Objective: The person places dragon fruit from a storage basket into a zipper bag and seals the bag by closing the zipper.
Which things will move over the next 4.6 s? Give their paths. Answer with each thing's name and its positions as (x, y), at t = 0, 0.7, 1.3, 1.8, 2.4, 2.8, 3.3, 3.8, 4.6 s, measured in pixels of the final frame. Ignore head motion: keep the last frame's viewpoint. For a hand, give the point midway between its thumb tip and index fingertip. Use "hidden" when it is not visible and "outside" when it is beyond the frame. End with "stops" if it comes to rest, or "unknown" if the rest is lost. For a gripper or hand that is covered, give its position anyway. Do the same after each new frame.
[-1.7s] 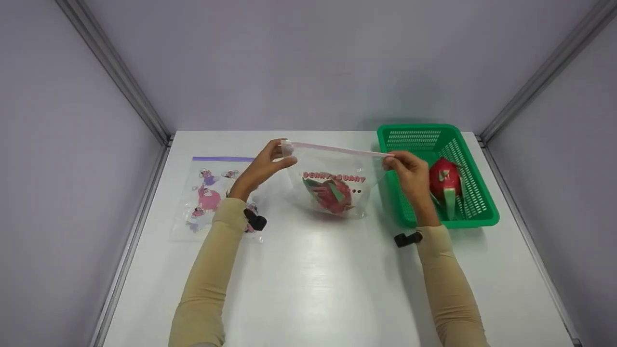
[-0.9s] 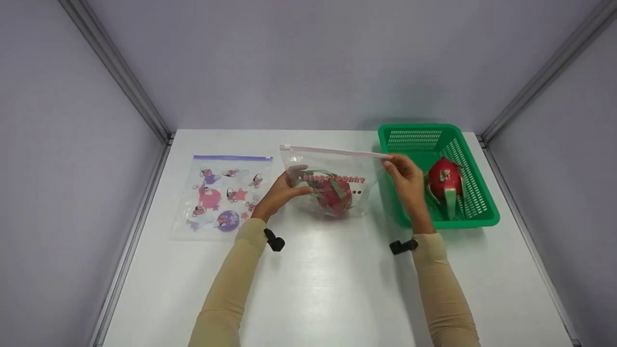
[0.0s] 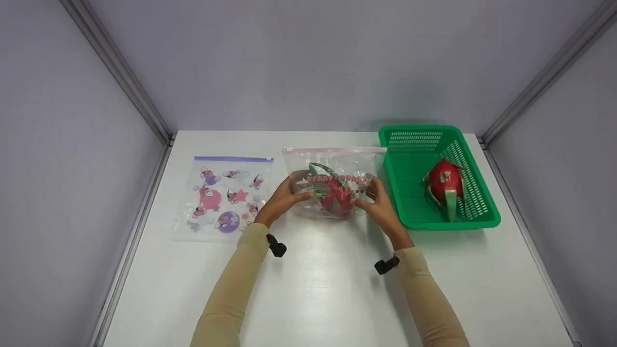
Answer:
pink-zip clear bag containing a dragon fruit: (334, 183) (333, 184) (336, 176) (332, 169) (331, 169) (327, 171) stops
left hand: (313, 181) (314, 180) (312, 177) (307, 169) (303, 165) (301, 170) (296, 172) (295, 177) (286, 175)
right hand: (360, 186) (355, 188) (353, 182) (353, 172) (353, 166) (356, 166) (357, 174) (363, 174) (367, 165)

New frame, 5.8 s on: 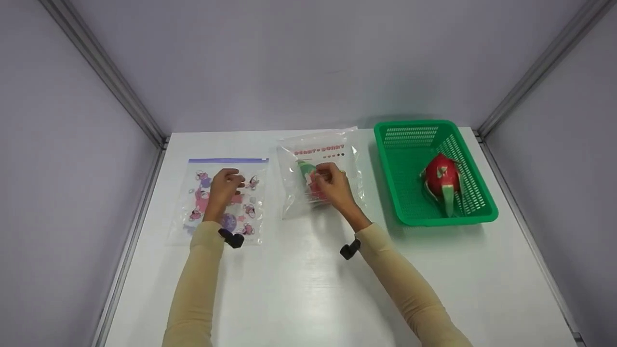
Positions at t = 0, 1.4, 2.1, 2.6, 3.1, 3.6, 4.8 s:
purple-zip bag with cartoon print: (220, 200) (223, 201) (231, 203) stops
left hand: (242, 172) (192, 191) (186, 197) (197, 200) (201, 192) stops
right hand: (317, 171) (273, 201) (274, 202) (275, 201) (277, 195) (276, 195) (272, 195)

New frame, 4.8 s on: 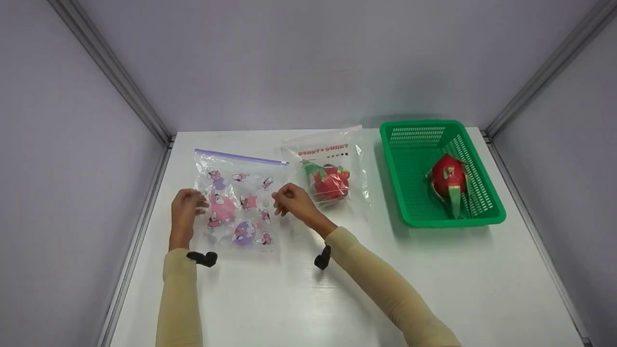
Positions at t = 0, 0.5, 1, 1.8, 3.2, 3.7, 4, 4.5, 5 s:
purple-zip bag with cartoon print: (239, 202) (244, 200) (253, 193) (277, 190) (297, 185) (298, 189) (300, 189) (308, 186) (311, 187)
left hand: (203, 192) (206, 192) (214, 189) (236, 178) (256, 161) (263, 159) (267, 158) (278, 150) (282, 141)
right hand: (277, 195) (284, 190) (300, 186) (324, 177) (353, 172) (362, 147) (357, 142) (339, 152) (335, 158)

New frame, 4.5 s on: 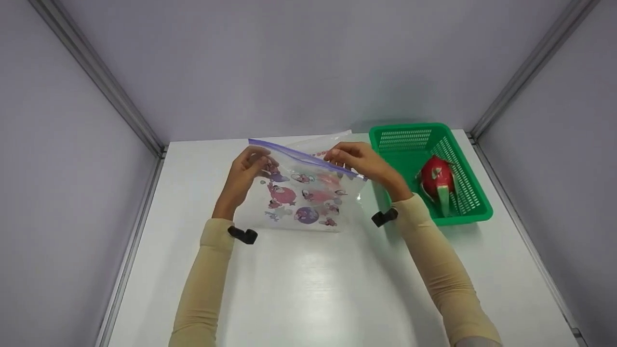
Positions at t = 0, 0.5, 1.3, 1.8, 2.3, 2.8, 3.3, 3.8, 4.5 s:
left hand: (270, 155) (274, 147) (300, 156) (307, 162) (310, 162) (311, 167) (313, 167) (291, 168) (272, 165)
right hand: (329, 156) (326, 161) (315, 166) (314, 172) (318, 174) (316, 167) (316, 169) (332, 164) (343, 163)

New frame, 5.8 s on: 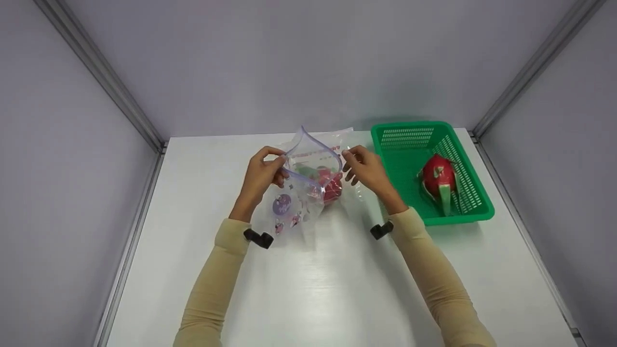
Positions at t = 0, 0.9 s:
right hand: (343, 154) (384, 145)

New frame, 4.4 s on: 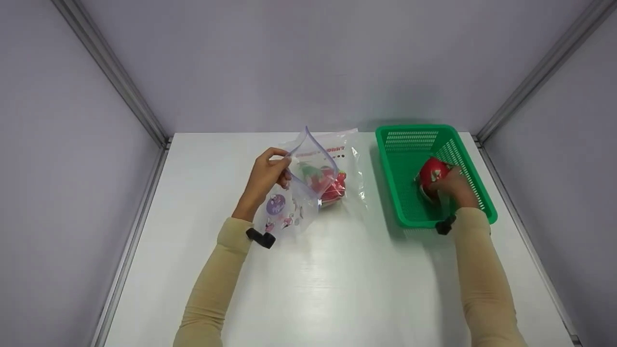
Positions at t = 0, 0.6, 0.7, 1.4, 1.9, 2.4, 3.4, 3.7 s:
red dragon fruit: (436, 179) (434, 179) (433, 179) (432, 180) (431, 177) (428, 170) (423, 161) (418, 158)
right hand: (443, 175) (442, 178) (440, 179) (435, 183) (435, 179) (432, 171) (423, 161) (420, 156)

